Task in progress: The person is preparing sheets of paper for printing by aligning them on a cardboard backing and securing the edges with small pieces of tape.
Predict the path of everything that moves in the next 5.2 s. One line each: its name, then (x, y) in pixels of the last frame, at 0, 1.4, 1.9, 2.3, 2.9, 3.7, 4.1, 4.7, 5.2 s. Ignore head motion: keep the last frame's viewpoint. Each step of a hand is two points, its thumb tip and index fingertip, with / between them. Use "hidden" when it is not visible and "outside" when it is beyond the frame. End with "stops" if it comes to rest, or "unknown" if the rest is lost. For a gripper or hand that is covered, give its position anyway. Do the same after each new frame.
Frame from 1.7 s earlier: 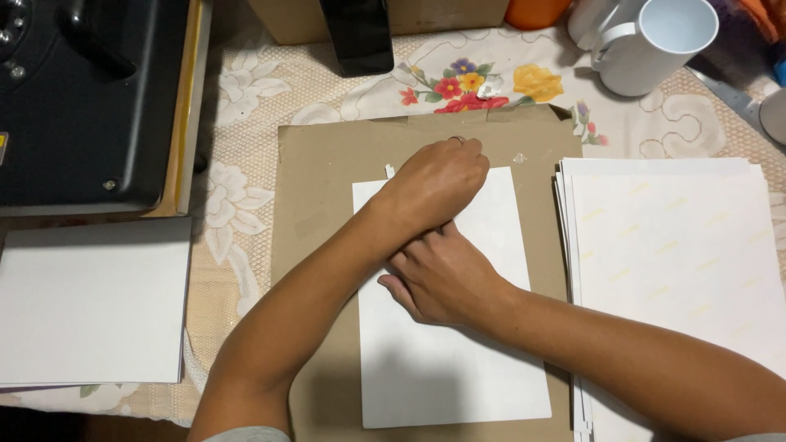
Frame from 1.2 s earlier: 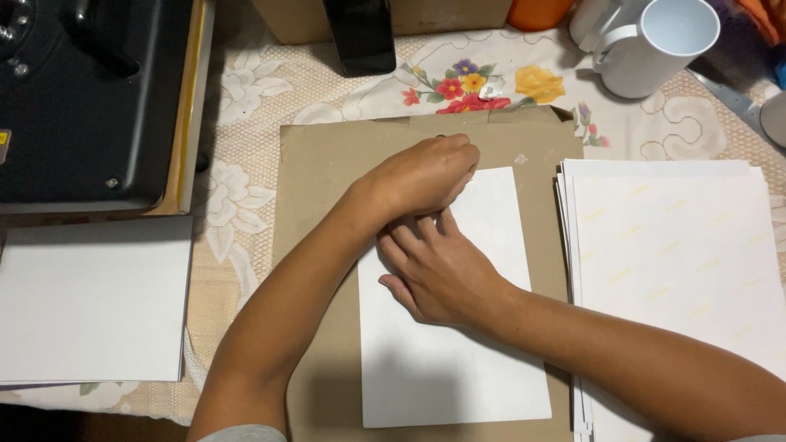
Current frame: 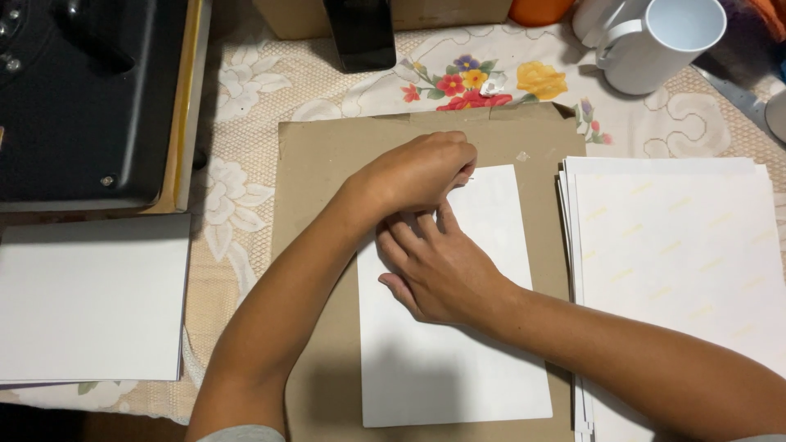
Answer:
left hand: (463, 175)/(456, 179) (459, 167)/(460, 178) (459, 167)/(461, 175) (459, 166)/(461, 172) (459, 163)/(463, 165) (456, 108)/(456, 114) (393, 193)/(381, 189) (386, 260)/(371, 184) (384, 257)/(374, 168)
right hand: (383, 275)/(374, 225) (387, 274)/(391, 224) (386, 273)/(390, 223) (385, 273)/(390, 223) (385, 273)/(390, 222) (382, 277)/(386, 210) (387, 277)/(393, 210) (540, 275)/(541, 210) (524, 283)/(521, 246)

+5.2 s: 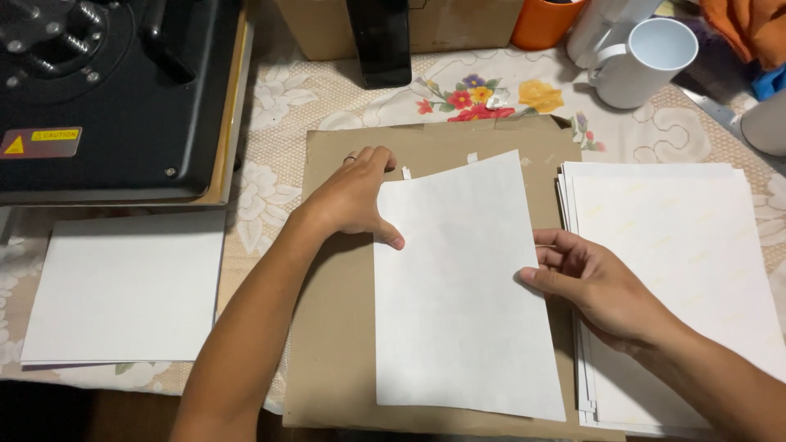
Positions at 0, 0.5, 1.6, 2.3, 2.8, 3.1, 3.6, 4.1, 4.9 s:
white paper sheet with tape tabs: (462, 290) (504, 293) (450, 282) stops
left hand: (400, 250)/(392, 172) (420, 203)/(428, 25) (398, 306)/(375, 291) (408, 211)/(393, 193) stops
right hand: (528, 273)/(525, 241) (511, 206)/(471, 181) (467, 205)/(467, 199) (412, 187)/(409, 182) (402, 188)/(410, 185) (402, 188)/(409, 185) (420, 174)/(420, 167) (400, 185)/(409, 183) (401, 185)/(407, 179)

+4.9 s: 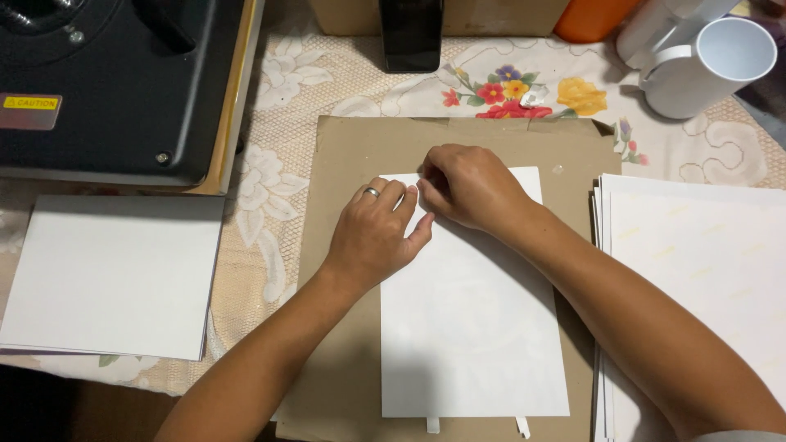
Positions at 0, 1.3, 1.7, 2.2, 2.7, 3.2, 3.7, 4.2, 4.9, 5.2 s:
right hand: (424, 184)/(430, 178) (426, 207)/(433, 184) (423, 198)/(435, 184) (438, 193)/(434, 189) (426, 193)/(434, 182) (428, 189)/(440, 174) (438, 194)/(437, 190) (433, 183)/(437, 181) (441, 179)/(438, 172) (435, 184)/(432, 177)

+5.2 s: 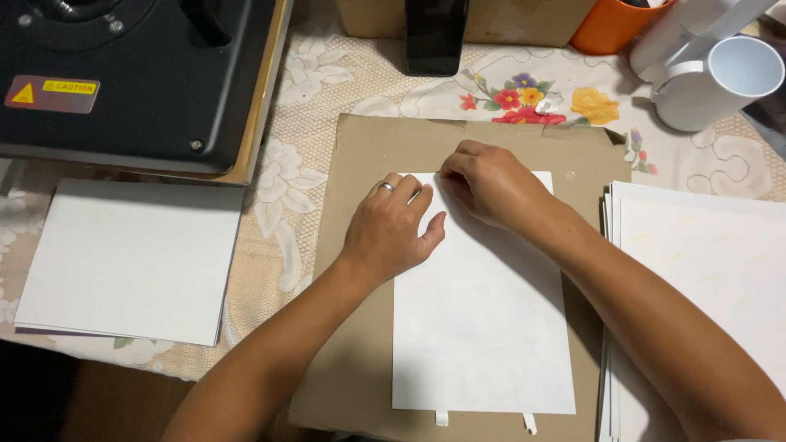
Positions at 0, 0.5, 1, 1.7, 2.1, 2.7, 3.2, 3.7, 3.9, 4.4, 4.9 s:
left hand: (441, 212)/(431, 192) (441, 210)/(437, 194) (440, 210)/(435, 198) (439, 210)/(436, 198) (439, 211)/(436, 196) (438, 209)/(435, 192) (450, 178)/(455, 157) (511, 180)/(508, 182) (510, 175)/(507, 182) (501, 173)/(494, 186) (505, 178)/(493, 194)
right hand: (452, 184)/(449, 177) (448, 178)/(449, 172) (454, 176)/(451, 171) (464, 179)/(451, 168) (459, 174)/(451, 165) (459, 143)/(458, 151) (496, 244)/(490, 218) (480, 262)/(479, 224) (481, 261)/(479, 224) (480, 257)/(478, 218) (480, 257)/(477, 214)

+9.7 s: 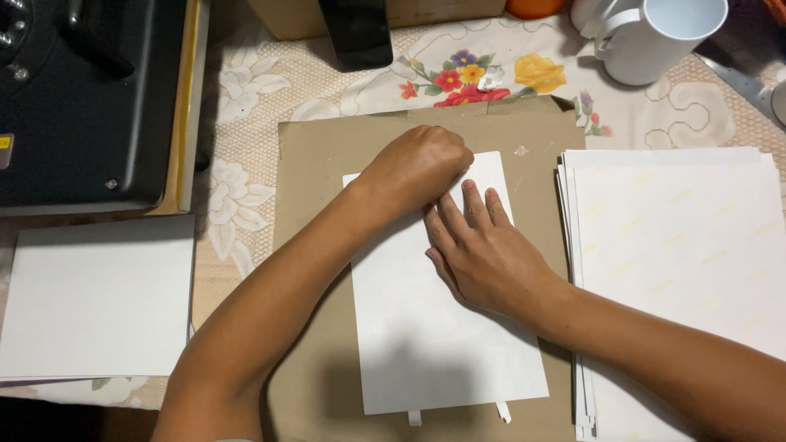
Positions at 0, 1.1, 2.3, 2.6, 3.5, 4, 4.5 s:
left hand: (453, 158)/(441, 176) (457, 159)/(451, 178) (468, 146)/(462, 169) (461, 152)/(456, 175) (461, 167)/(457, 169) (460, 161)/(453, 164) (458, 156)/(452, 164)

